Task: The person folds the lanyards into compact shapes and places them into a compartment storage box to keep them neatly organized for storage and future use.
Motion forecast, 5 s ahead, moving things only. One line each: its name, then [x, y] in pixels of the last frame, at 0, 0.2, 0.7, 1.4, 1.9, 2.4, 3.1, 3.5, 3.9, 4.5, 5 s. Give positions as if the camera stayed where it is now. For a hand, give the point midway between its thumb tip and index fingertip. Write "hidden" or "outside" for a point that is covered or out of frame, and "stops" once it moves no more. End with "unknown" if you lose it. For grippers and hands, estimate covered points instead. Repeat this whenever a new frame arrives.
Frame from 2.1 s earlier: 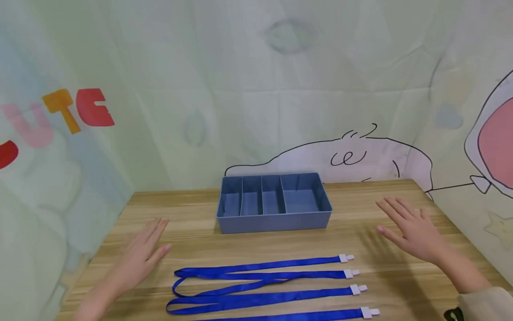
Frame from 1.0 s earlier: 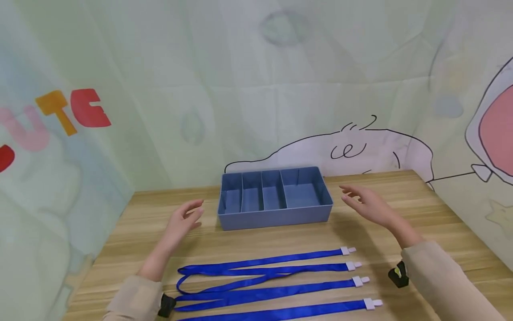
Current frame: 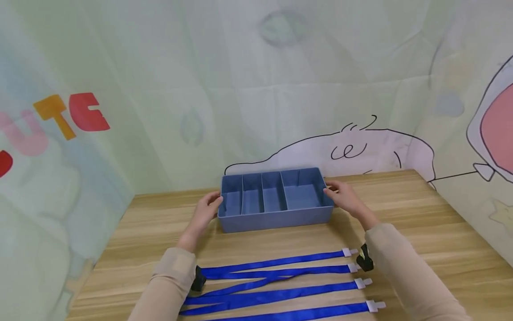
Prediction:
blue-gray compartment storage box: [275, 200] [276, 199] [276, 200] [276, 207] [278, 213] [279, 217] stops
left hand: [212, 194] [214, 193] [214, 194] [212, 203] [212, 208] [212, 212] [200, 231] [185, 258] [183, 271] [180, 275] [181, 267]
right hand: [314, 185] [314, 184] [313, 186] [315, 192] [318, 198] [319, 203] [332, 218] [331, 242] [330, 250] [330, 252] [336, 251]

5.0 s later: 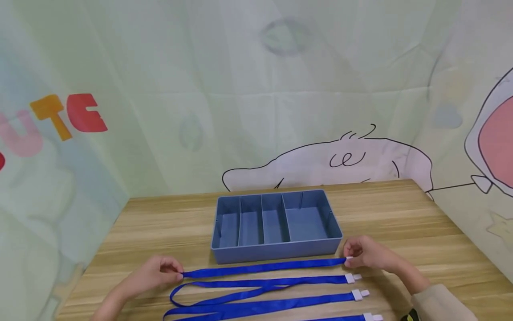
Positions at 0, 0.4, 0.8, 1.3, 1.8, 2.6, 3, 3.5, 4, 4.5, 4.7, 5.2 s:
blue lanyard with white clip: [265, 267] [269, 262] [274, 257] [281, 256] [289, 256] [291, 253] [292, 255] [290, 254] [284, 259] [277, 254] [275, 253] [272, 249]
left hand: [176, 273] [177, 265] [179, 262] [183, 264] [188, 256] [197, 242] [206, 236] [220, 230] [233, 226] [249, 227] [252, 226] [258, 227]
right hand: [334, 259] [339, 253] [349, 248] [356, 244] [367, 237] [366, 219] [357, 213] [340, 206] [310, 207] [284, 214] [274, 216] [259, 221]

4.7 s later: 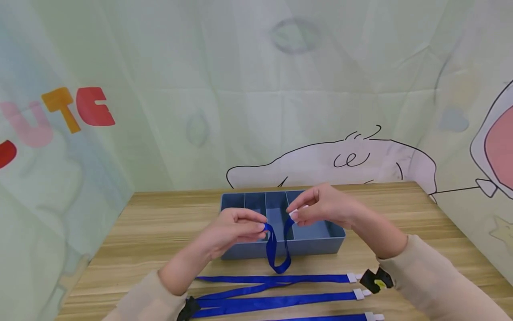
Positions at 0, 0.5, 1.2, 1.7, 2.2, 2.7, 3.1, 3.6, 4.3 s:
blue lanyard with white clip: [279, 250] [277, 246] [274, 241] [277, 241] [279, 240] [276, 238] [281, 249] [282, 238] [277, 229]
left hand: [257, 223] [263, 224] [262, 221] [260, 221] [260, 216] [245, 215] [235, 230] [235, 233] [230, 229]
right hand: [279, 213] [264, 218] [261, 213] [267, 220] [270, 241] [289, 260] [316, 272] [318, 241] [317, 226]

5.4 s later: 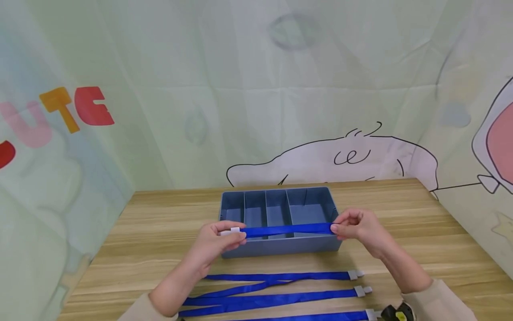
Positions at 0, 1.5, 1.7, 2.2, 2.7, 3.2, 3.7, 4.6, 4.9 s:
blue lanyard with white clip: [285, 230] [293, 238] [293, 241] [293, 244] [293, 245] [292, 245] [298, 248] [300, 234] [300, 238]
left hand: [236, 229] [254, 230] [260, 231] [272, 234] [278, 236] [278, 237] [280, 236] [275, 237] [273, 237]
right hand: [321, 227] [314, 220] [308, 219] [293, 226] [283, 232] [281, 235] [278, 236] [305, 225] [308, 236]

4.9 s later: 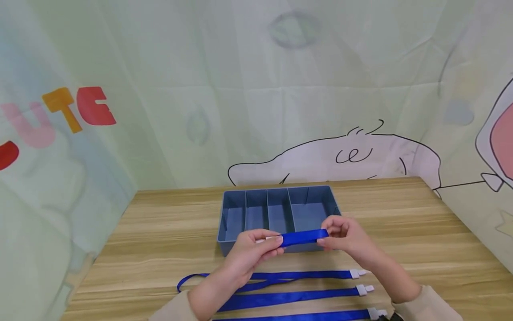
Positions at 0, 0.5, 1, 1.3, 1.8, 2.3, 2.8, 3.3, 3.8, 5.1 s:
blue lanyard with white clip: [301, 237] [296, 237] [298, 236] [298, 237] [299, 236] [296, 237] [295, 236] [296, 235] [298, 235] [297, 248]
left hand: [274, 236] [271, 235] [273, 236] [275, 237] [281, 233] [286, 232] [286, 231] [286, 232] [285, 230] [285, 248]
right hand: [309, 235] [303, 229] [305, 230] [305, 230] [302, 232] [291, 234] [291, 232] [288, 232] [287, 234] [290, 245]

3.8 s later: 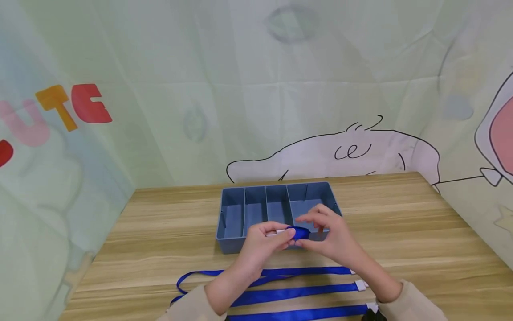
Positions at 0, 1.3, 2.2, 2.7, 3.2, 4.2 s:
blue lanyard with white clip: [297, 233] [296, 246] [285, 238] [271, 228] [254, 212] [236, 196]
left hand: [284, 228] [284, 245] [272, 238] [258, 229] [242, 215] [225, 199]
right hand: [286, 231] [289, 243] [311, 209] [325, 197] [324, 203] [323, 204]

